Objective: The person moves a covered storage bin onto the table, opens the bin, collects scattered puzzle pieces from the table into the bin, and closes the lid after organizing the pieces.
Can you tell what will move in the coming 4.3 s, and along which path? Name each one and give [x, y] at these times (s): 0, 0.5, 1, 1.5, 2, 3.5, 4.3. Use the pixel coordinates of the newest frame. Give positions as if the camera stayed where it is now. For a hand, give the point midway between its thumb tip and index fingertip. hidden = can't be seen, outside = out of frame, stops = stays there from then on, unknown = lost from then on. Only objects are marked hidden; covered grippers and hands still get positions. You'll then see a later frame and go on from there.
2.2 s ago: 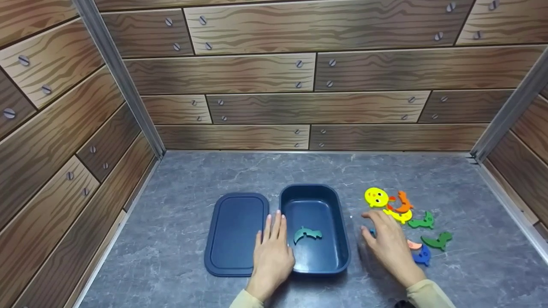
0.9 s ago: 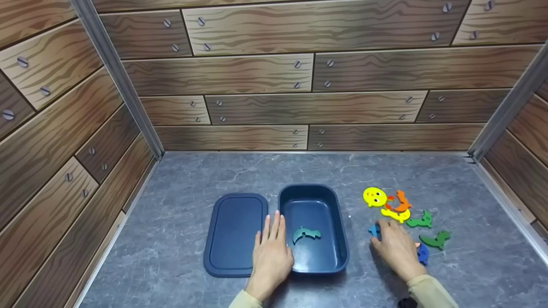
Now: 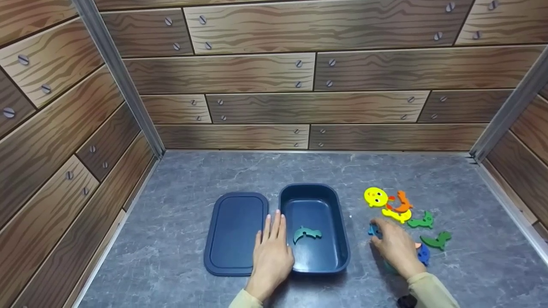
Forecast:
light blue curved puzzle piece: [373, 229] [370, 230] [369, 225] [364, 217] [359, 210] [328, 200] [314, 204]
right hand: [376, 233] [374, 233] [375, 224] [370, 219] [366, 214] [336, 206] [322, 209]

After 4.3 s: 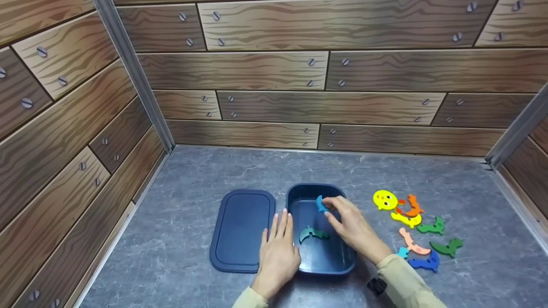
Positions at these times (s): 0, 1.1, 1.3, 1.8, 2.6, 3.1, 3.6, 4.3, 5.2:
light blue curved puzzle piece: [322, 204] [312, 206] [309, 212] [314, 218] stops
right hand: [329, 210] [320, 211] [319, 210] [327, 208] [351, 204] [360, 206] [373, 204] [382, 201] [382, 200]

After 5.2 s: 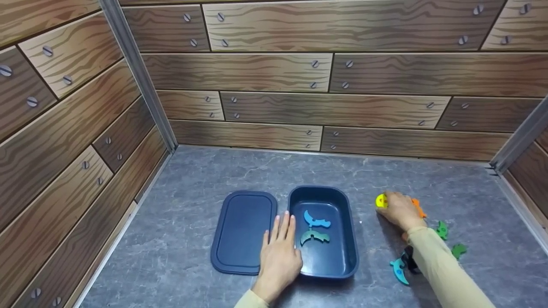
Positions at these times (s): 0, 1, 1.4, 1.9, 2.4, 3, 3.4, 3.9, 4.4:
yellow chick head puzzle piece: [384, 201] [381, 204] [383, 202] [387, 199] [380, 197] [372, 196] [357, 196] [338, 200] [325, 213]
right hand: [385, 204] [382, 206] [385, 202] [388, 197] [385, 192] [378, 193] [363, 196] [343, 202] [327, 213]

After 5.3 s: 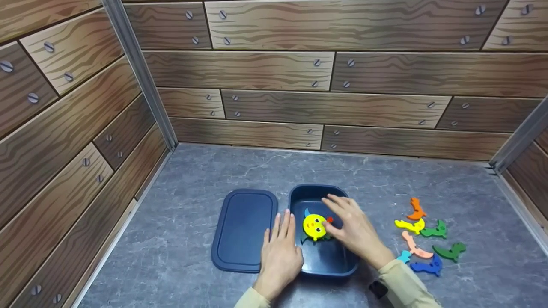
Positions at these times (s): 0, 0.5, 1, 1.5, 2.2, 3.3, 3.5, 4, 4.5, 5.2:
orange curved puzzle piece: [417, 210] [417, 210] [417, 210] hidden hidden [412, 203] [408, 204] [405, 208] [398, 202] [384, 200]
right hand: [330, 213] [355, 206] [380, 204] [399, 205] [409, 206] [412, 216] [413, 216] [411, 215] [403, 208] [387, 200]

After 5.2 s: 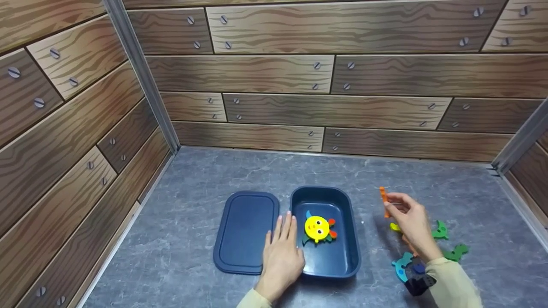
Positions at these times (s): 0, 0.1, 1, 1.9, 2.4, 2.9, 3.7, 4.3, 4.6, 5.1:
orange curved puzzle piece: [385, 202] [383, 202] [356, 206] [328, 217] [322, 229] [327, 260] stops
right hand: [388, 201] [386, 201] [360, 206] [332, 219] [328, 221] [333, 220] [363, 217] [386, 220] [391, 225] [396, 229]

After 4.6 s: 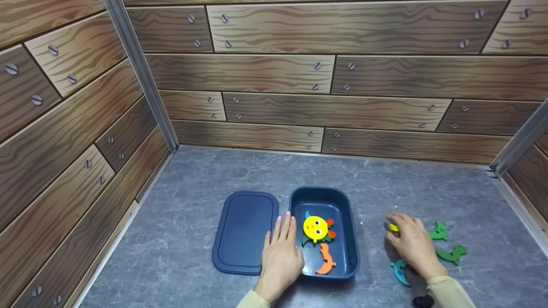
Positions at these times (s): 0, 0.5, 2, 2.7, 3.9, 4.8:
yellow curved puzzle piece: [394, 228] [397, 229] [383, 224] [376, 221] [366, 210] [345, 204]
right hand: [390, 226] [395, 230] [384, 227] [378, 215] [368, 208] [349, 206]

